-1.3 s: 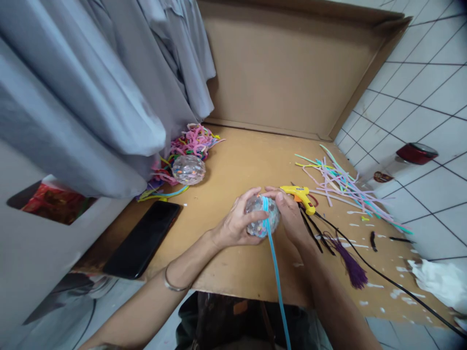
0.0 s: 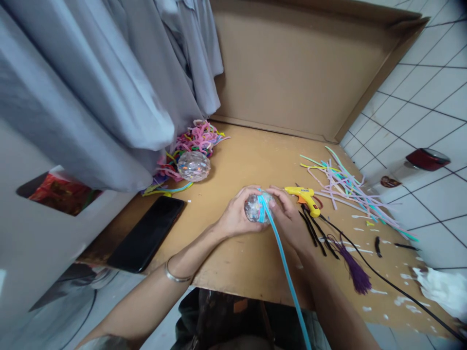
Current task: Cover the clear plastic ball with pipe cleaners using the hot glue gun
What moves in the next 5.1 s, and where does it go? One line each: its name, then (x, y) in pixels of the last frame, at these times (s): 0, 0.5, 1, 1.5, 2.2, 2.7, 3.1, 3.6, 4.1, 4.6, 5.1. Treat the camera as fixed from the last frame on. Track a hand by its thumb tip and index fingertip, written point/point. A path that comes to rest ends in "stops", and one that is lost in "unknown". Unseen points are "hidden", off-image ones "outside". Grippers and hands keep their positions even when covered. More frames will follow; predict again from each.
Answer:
light blue pipe cleaner: (285, 262) (298, 258) (294, 258) (287, 259) (285, 261) (277, 262) (285, 266) (280, 266) (279, 264) stops
left hand: (265, 225)/(263, 196) (262, 221)/(259, 193) (261, 220)/(259, 193) (264, 220)/(258, 193) (261, 219)/(256, 191) (261, 232)/(265, 202) (261, 233)/(267, 205) (262, 232)/(267, 204) (262, 232)/(267, 202) stops
right hand: (271, 201)/(265, 193) (267, 207)/(259, 205) (265, 207)/(258, 205) (263, 212)/(255, 206) (264, 214)/(257, 212) (278, 205)/(265, 202) (273, 201)/(261, 199) (268, 203)/(262, 201) (271, 202)/(266, 200) (274, 210)/(262, 205) (275, 210)/(260, 204)

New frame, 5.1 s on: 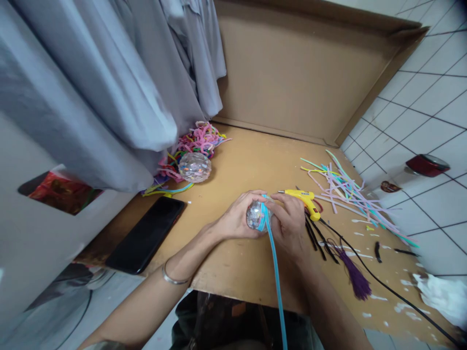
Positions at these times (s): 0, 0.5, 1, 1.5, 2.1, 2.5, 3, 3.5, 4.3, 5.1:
left hand: (264, 235)/(267, 202) (263, 234)/(267, 200) (264, 233)/(266, 200) (264, 234)/(267, 201) (263, 233)/(267, 199) (263, 233)/(267, 200) (264, 235)/(263, 189) (262, 233)/(269, 198) (262, 233)/(269, 197) (263, 235)/(264, 202)

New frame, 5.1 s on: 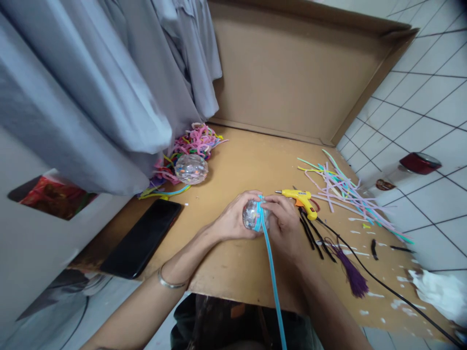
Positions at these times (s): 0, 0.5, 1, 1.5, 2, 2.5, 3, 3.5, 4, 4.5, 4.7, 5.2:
light blue pipe cleaner: (271, 266) (273, 268) (273, 268) (270, 268) (266, 268) (268, 267) (268, 267) (271, 269) (277, 270) (284, 267) (303, 263) (291, 261)
left hand: (260, 235)/(261, 202) (260, 236)/(263, 203) (261, 237)/(263, 204) (259, 236)/(262, 203) (259, 235)/(261, 202) (259, 232)/(261, 202) (261, 234)/(262, 202) (263, 231)/(263, 204) (266, 236)/(262, 195) (262, 227)/(263, 191) stops
right hand: (273, 214)/(258, 210) (275, 211)/(262, 203) (277, 213)/(262, 210) (274, 213)/(258, 210) (270, 213)/(256, 210) (272, 214)/(256, 210) (272, 215)/(256, 209) (273, 213)/(258, 206) (275, 211)/(259, 204) (270, 209)/(262, 199) (262, 212)/(263, 199) (267, 209)/(262, 203)

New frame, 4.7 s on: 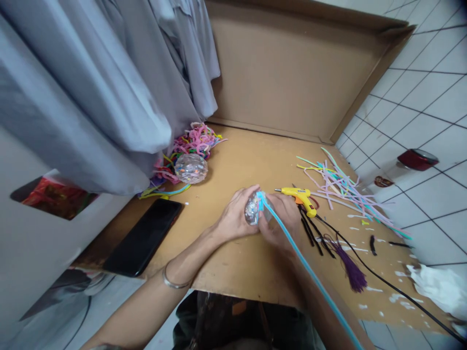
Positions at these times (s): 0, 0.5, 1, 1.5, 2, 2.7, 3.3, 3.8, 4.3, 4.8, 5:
light blue pipe cleaner: (302, 259) (291, 258) (303, 258) (314, 257) (268, 260) (175, 227) (177, 246) (201, 264) (201, 265) (193, 266) (204, 271)
yellow hot glue gun: (301, 196) (301, 196) (301, 196) (301, 196) (297, 194) (302, 187) (294, 189) stops
left hand: (261, 223)/(260, 187) (260, 224)/(262, 189) (260, 225)/(263, 189) (261, 223)/(261, 190) (258, 216)/(251, 181) (258, 221)/(255, 187) (258, 225)/(255, 191) stops
right hand: (262, 210)/(263, 197) (267, 206)/(262, 201) (268, 206)/(261, 200) (269, 207)/(261, 201) (294, 198)/(306, 199) (297, 194)/(304, 195) (295, 197)/(300, 204) stops

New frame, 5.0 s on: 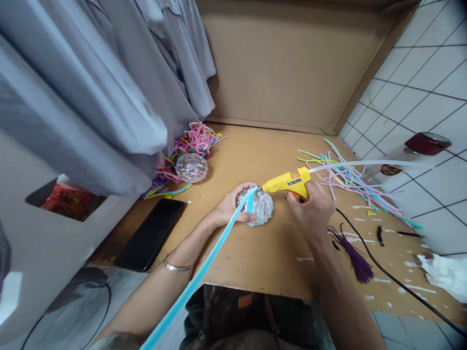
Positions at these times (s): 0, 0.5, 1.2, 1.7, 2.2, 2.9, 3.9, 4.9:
light blue pipe cleaner: (207, 264) (195, 261) (199, 262) (205, 262) (210, 263) (210, 263) (203, 262) (204, 262)

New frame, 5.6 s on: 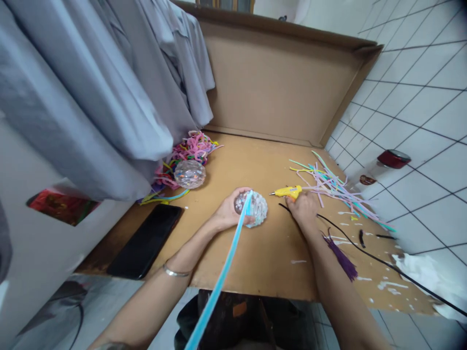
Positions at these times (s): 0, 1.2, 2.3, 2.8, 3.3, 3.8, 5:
light blue pipe cleaner: (228, 261) (297, 250) (271, 258) (264, 260) (266, 261) stops

